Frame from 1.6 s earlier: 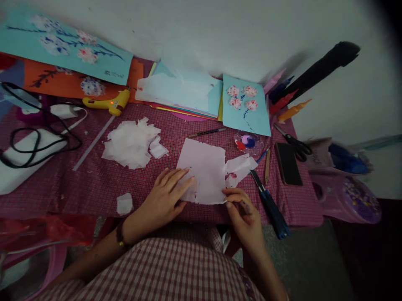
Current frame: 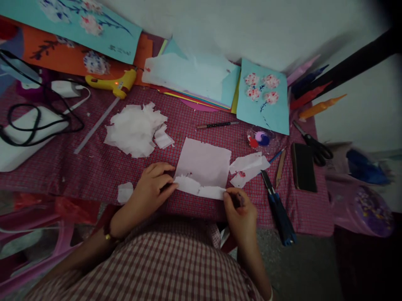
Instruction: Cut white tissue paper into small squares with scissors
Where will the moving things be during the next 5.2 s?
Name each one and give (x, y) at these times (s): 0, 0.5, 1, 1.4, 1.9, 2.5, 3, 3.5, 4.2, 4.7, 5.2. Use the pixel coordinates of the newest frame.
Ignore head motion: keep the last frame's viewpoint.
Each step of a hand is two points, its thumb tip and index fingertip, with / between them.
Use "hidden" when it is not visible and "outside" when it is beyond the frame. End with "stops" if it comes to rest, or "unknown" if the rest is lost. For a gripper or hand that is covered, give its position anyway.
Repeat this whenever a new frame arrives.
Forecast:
blue and black utility knife: (278, 211) (278, 211) (278, 211) (278, 211) (278, 211) (278, 211) (276, 205) (273, 211) (247, 207) (245, 209) (244, 214)
left hand: (175, 183)/(173, 185) (175, 183)/(171, 187) (172, 182)/(173, 179) (195, 219)/(205, 203) (196, 231)/(206, 201) (184, 224)/(190, 193) (217, 190)/(216, 185) (219, 191)/(216, 196) (220, 194)/(225, 199) (220, 208)/(232, 195) (210, 215)/(225, 189)
right hand: (226, 194)/(224, 194) (223, 191)/(223, 188) (222, 190)/(222, 187) (222, 191)/(223, 185) (228, 196)/(227, 190) (204, 217)/(207, 192) (273, 216)/(283, 204) (273, 223)/(280, 206) (255, 216)/(247, 200) (254, 218)/(244, 201) (253, 223)/(245, 206)

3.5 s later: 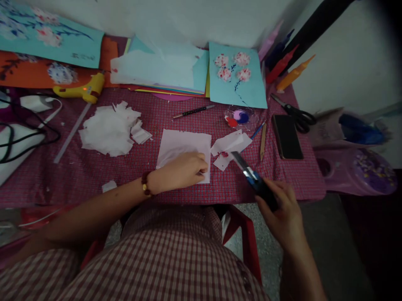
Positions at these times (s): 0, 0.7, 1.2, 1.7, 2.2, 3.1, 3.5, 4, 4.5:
blue and black utility knife: (258, 183) (233, 185) (232, 187) (232, 192) (234, 194) (228, 196) (226, 195) (223, 188) (217, 193)
left hand: (202, 173)/(200, 179) (202, 176)/(208, 180) (204, 189)/(215, 175) (197, 198)/(208, 171) (197, 198)/(209, 171) (198, 197)/(208, 172) (196, 168)/(205, 151) (195, 176)/(204, 153) (194, 176)/(205, 153)
right hand: (259, 194)/(263, 177) (242, 192)/(231, 177) (241, 193)/(229, 179) (241, 199)/(231, 184) (243, 203)/(235, 187) (237, 204)/(228, 189) (237, 204)/(228, 189) (232, 194)/(223, 181) (223, 200)/(215, 187)

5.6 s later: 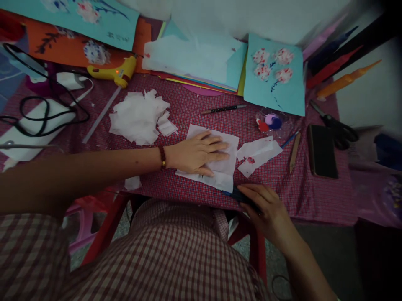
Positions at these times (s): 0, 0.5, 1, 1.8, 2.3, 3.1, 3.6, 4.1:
blue and black utility knife: (236, 194) (238, 193) (234, 190) (236, 190) (239, 193) (243, 195) (243, 189) (245, 191)
left hand: (214, 178)/(228, 159) (217, 168)/(225, 159) (216, 171)/(224, 161) (205, 162)/(210, 147) (216, 172)/(224, 162) (216, 182)/(217, 184) (218, 183)/(219, 187) (208, 164)/(202, 168)
right hand: (243, 201)/(236, 189) (246, 201)/(239, 188) (240, 197)/(234, 185) (243, 198)/(238, 185) (247, 201)/(243, 188) (249, 203)/(244, 189) (250, 197)/(244, 183) (253, 200)/(248, 186)

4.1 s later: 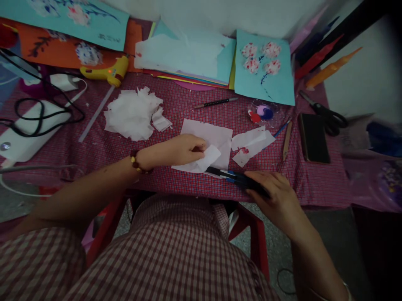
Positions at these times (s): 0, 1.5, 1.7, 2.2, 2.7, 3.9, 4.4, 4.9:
blue and black utility knife: (240, 180) (231, 182) (231, 183) (231, 187) (218, 205) (218, 193) (227, 193) (232, 198)
large white tissue sheet: (204, 147) (202, 153) (198, 154) stops
left hand: (203, 155)/(197, 159) (186, 130)/(189, 130) (179, 132)/(180, 134) (208, 172)/(218, 153) (205, 171)/(217, 153) (208, 170)/(217, 154) (200, 150)/(205, 147) (186, 169)/(187, 168)
right hand: (248, 187)/(243, 174) (239, 189)/(232, 178) (240, 189)/(233, 177) (238, 194)/(230, 182) (227, 218)/(221, 205) (226, 202)/(219, 190) (238, 203)/(230, 192) (243, 210)/(236, 199)

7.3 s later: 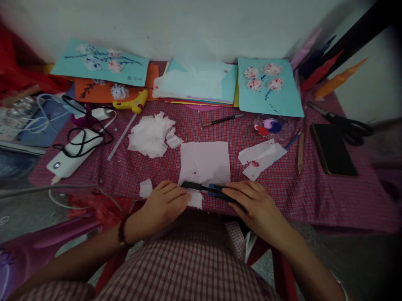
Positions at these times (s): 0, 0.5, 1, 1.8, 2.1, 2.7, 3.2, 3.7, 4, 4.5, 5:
blue and black utility knife: (218, 191) (218, 193) (215, 194) (216, 199) (221, 204) (210, 197) (210, 204) (204, 198) (201, 200) (256, 211) (297, 204)
large white tissue sheet: (205, 166) (204, 166) (204, 166) (205, 168) (205, 167) (204, 167) (205, 167) (204, 166) (206, 166) (200, 175) (200, 175)
small white tissue piece: hidden hidden hidden hidden hidden hidden hidden hidden hidden (187, 184) (195, 183)
left hand: (186, 201)/(191, 199) (199, 166)/(201, 161) (210, 198)/(222, 175) (216, 183)/(226, 167) (216, 182)/(226, 167) (217, 179)/(225, 166) (216, 179)/(225, 166) (217, 177)/(225, 165) (216, 178)/(224, 165) (199, 151)/(207, 148) (189, 184)/(194, 181)
right hand: (231, 200)/(222, 192) (230, 199)/(220, 191) (231, 201)/(220, 192) (230, 207)/(221, 198) (235, 214)/(226, 204) (224, 205)/(215, 195) (225, 214)/(217, 203) (217, 205)/(208, 195) (214, 209)/(206, 198) (270, 230)/(268, 216) (300, 214)/(302, 203)

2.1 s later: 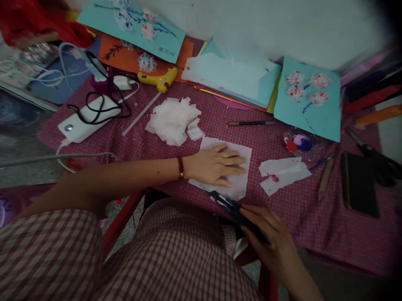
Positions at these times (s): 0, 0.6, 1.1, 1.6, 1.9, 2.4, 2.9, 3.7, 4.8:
blue and black utility knife: (236, 212) (227, 202) (225, 209) (222, 202) (217, 203) (274, 229) (314, 232) (346, 246) (346, 246)
large white tissue sheet: (222, 168) (223, 168) (223, 168) (222, 167) (223, 167) (223, 178) stops
small white tissue piece: hidden hidden hidden hidden hidden (203, 181) (210, 182) (204, 182) (254, 135)
left hand: (230, 186)/(244, 174) (235, 185)/(244, 172) (232, 183)/(243, 172) (234, 182)/(244, 171) (233, 182)/(243, 171) (227, 151)/(233, 150) (204, 182)/(208, 179) (200, 161)/(204, 163) (241, 117)/(243, 130)
right hand: (244, 224)/(238, 211) (234, 212)/(228, 200) (234, 220)/(229, 209) (228, 209)/(221, 198) (223, 213)/(218, 201) (279, 249)/(281, 235) (310, 239)/(314, 229) (265, 206)/(261, 193) (266, 142)/(267, 133)

